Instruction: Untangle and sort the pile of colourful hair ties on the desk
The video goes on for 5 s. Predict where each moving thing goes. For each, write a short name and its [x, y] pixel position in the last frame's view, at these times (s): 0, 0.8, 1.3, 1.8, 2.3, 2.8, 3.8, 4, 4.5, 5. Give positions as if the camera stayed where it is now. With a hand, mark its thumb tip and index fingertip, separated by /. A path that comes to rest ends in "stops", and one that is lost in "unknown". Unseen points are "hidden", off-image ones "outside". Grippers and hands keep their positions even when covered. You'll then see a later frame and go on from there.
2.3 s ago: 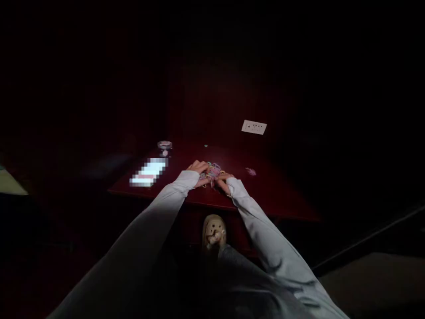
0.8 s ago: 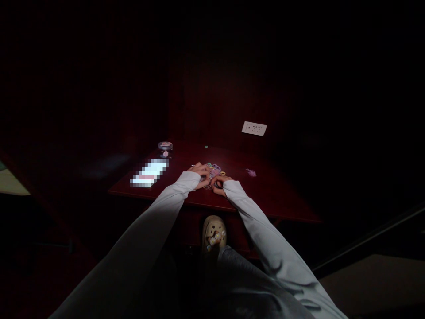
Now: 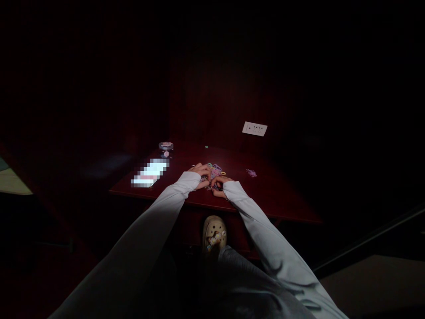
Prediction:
purple hair tie: hidden hidden hidden hidden hidden [217, 180] [241, 170] [249, 172] [250, 172] hidden
left hand: [208, 182]/[209, 181] [210, 185]/[211, 180] [207, 184]/[211, 179] [213, 187]/[209, 180] [211, 188]/[209, 184] [212, 186]/[208, 184] [207, 167]/[208, 168] [206, 167]/[208, 168] [208, 168]/[208, 170] [209, 170]/[208, 171]
right hand: [213, 190]/[211, 187] [214, 189]/[212, 186] [214, 188]/[214, 186] [215, 184]/[217, 182] [216, 181]/[217, 181] [213, 180]/[214, 184] [242, 166]/[241, 171] [251, 170]/[251, 172] [254, 171]/[254, 172] [224, 186]/[225, 184]

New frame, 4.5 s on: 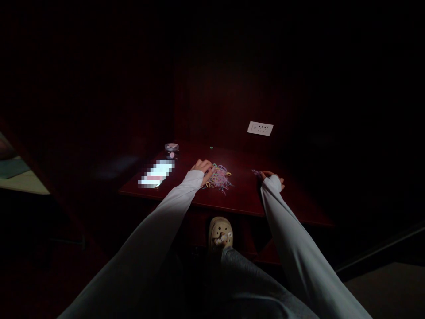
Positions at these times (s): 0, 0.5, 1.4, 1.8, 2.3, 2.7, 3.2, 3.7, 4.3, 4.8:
purple hair tie: hidden hidden hidden hidden hidden hidden hidden hidden [223, 174] [243, 168]
left hand: [213, 168]/[213, 170] [215, 170]/[214, 172] [217, 177]/[217, 174] [217, 176]/[219, 175] [216, 173]/[219, 171] [217, 174]/[219, 172] [216, 174]/[218, 174] [216, 175]/[220, 173] [217, 176]/[218, 175] [214, 173]/[213, 175]
right hand: [260, 171]/[260, 173] [229, 186]/[231, 185] [227, 184]/[228, 184] [219, 177]/[219, 176] [222, 175]/[221, 174] [222, 173]/[221, 176] [220, 174]/[219, 180] [220, 174]/[218, 181] [221, 175]/[221, 182] [247, 165]/[241, 173]

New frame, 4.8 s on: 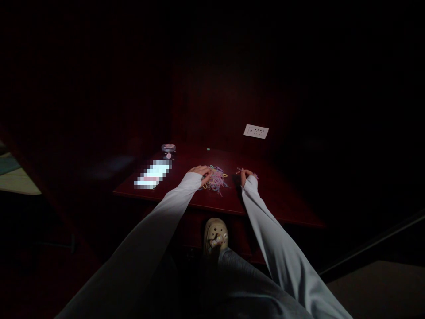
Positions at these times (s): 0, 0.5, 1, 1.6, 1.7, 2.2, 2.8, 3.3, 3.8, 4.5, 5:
purple hair tie: [238, 170] [252, 175] hidden hidden hidden hidden hidden hidden hidden hidden hidden
purple hair tie: hidden hidden hidden hidden hidden hidden [214, 172] [228, 167] [253, 174] hidden hidden
right hand: [242, 167]/[237, 175] [262, 171]/[261, 175] [252, 171]/[250, 171] [223, 179]/[220, 178] [221, 179]/[220, 178] [219, 175]/[219, 178] [212, 167]/[214, 174] [228, 164]/[228, 170] [256, 170]/[257, 175] [228, 173]/[221, 174] [225, 174]/[217, 178]

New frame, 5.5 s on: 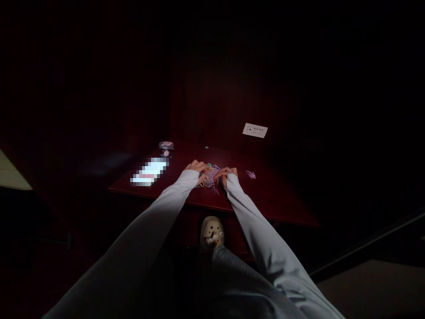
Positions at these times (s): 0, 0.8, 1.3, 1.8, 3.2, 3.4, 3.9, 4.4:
left hand: [203, 174]/[206, 175] [208, 179]/[208, 180] [207, 183]/[207, 181] [208, 181]/[207, 181] [210, 183]/[210, 182] [211, 184]/[209, 183] [211, 182]/[210, 180] [212, 180]/[212, 179]
right hand: [221, 174]/[212, 178] [221, 175]/[216, 183] [215, 185]/[213, 182] [215, 185]/[214, 185] [218, 181]/[217, 181] stops

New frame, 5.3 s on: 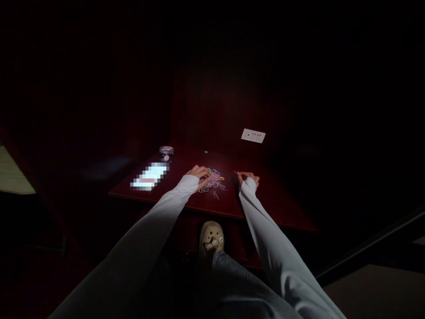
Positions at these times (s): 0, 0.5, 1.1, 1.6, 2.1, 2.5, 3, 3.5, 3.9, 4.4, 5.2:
purple hair tie: [236, 173] [250, 179] hidden hidden hidden hidden hidden hidden hidden hidden hidden
left hand: [209, 179]/[209, 179] [209, 179]/[209, 179] [205, 172]/[205, 174] [205, 173]/[205, 178] [206, 175]/[206, 176] [205, 181]/[206, 176] [202, 178]/[205, 176] [203, 178]/[206, 176] [199, 174]/[204, 174] [200, 176]/[209, 172] [202, 179]/[213, 174]
right hand: [239, 170]/[237, 176] [254, 176]/[254, 179] [244, 175]/[240, 173] [215, 182]/[207, 184] [225, 178]/[220, 178] [214, 183]/[214, 176] [226, 179]/[222, 178] [224, 182]/[218, 176] [221, 178]/[213, 176] [220, 172]/[216, 174] [213, 180]/[214, 182]

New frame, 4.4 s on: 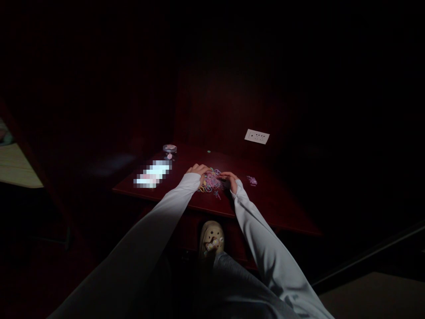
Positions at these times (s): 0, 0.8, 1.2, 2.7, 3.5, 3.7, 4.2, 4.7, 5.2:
left hand: [202, 175]/[211, 172] [204, 178]/[215, 173] [205, 179]/[215, 172] [206, 174]/[213, 173] [205, 174]/[213, 173] [206, 176]/[212, 174] [208, 179]/[211, 176] stops
right hand: [223, 172]/[218, 174] [216, 180]/[216, 181] [217, 179]/[217, 181] [215, 178]/[215, 174] [214, 179]/[213, 178] [214, 179]/[213, 178] [215, 176]/[214, 177] [222, 171]/[219, 176] [221, 173]/[218, 176]

